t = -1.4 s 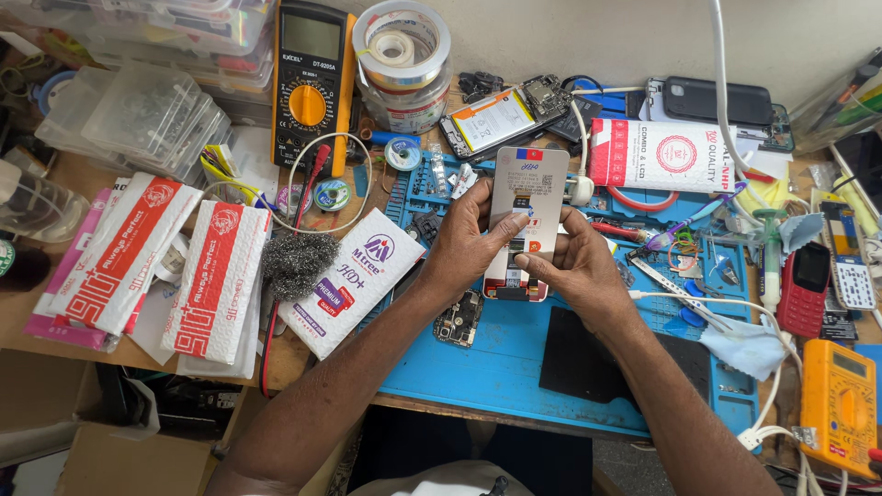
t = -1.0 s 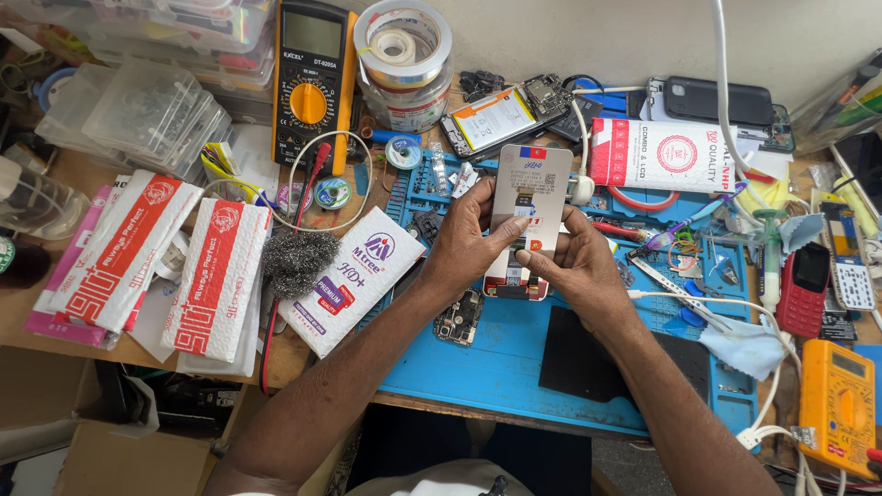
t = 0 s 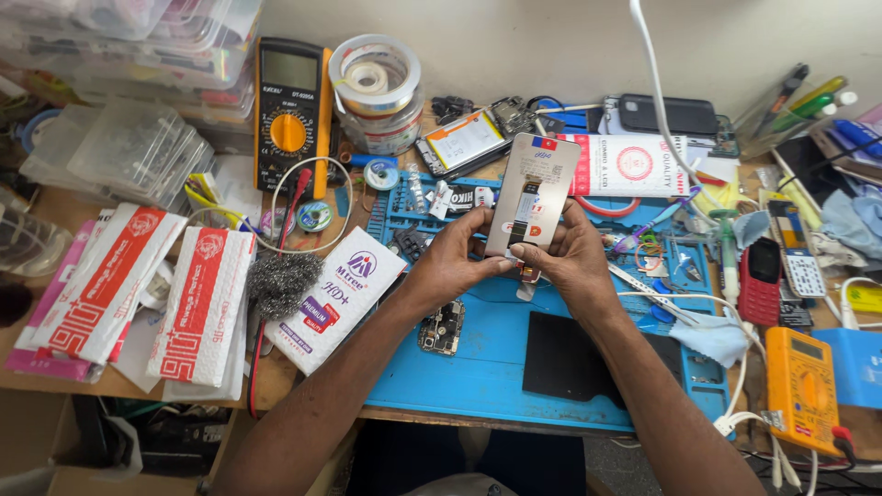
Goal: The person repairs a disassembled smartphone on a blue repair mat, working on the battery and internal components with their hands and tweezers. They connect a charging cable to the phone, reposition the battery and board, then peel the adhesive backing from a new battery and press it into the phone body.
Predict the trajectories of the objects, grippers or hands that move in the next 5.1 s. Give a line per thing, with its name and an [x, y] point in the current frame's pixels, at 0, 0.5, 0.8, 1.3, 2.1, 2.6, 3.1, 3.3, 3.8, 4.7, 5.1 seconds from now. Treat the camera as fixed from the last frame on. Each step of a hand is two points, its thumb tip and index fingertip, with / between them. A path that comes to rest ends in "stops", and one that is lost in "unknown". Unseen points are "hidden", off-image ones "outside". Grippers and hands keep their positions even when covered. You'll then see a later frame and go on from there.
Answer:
silver-backed phone display assembly: [532, 201] [520, 195] [520, 192] [525, 200] [703, 369] [859, 313] [806, 297] [798, 297] [746, 296] [705, 328] [696, 325]
red and white Royal-NHP LCD sleeve: [620, 165] [620, 165] [620, 165] [620, 165] [606, 156] [612, 246] [616, 311] [607, 315] [584, 313] [564, 321] [552, 317]
left hand: [512, 265]/[510, 228] [504, 255]/[504, 221] [504, 253]/[504, 220] [478, 207]/[495, 200] [644, 194]/[664, 136] [610, 287]/[675, 220] [629, 369]/[696, 270] [628, 380]/[685, 270] [603, 371]/[644, 268] [588, 382]/[636, 272] [568, 376]/[624, 275]
right hand: [514, 249]/[534, 203] [509, 259]/[523, 208] [509, 257]/[522, 208] [512, 246]/[522, 204] [679, 402]/[696, 365] [799, 330]/[856, 304] [750, 314]/[785, 291] [733, 309]/[777, 291] [667, 318]/[745, 290] [739, 352]/[814, 325] [736, 355]/[800, 322]

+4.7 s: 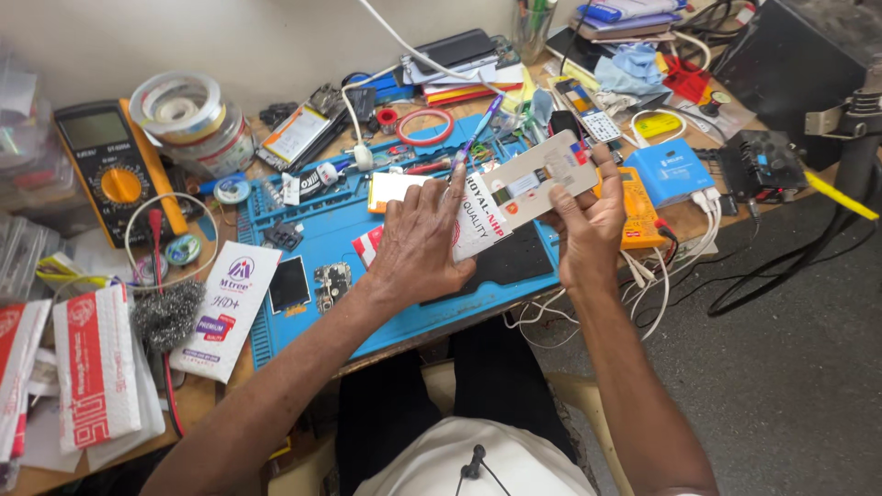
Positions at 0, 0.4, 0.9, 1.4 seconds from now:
silver-backed phone display assembly: [532, 186] [524, 186] [491, 205] [493, 208]
red and white Royal-NHP LCD sleeve: [434, 231] [424, 233] [417, 239] [397, 221]
left hand: [467, 267]/[454, 163] [453, 270]/[447, 169] [453, 265]/[451, 171] [408, 258]/[415, 175]
right hand: [555, 189]/[596, 147] [553, 192]/[585, 149] [515, 218]/[524, 185] [527, 221]/[536, 183]

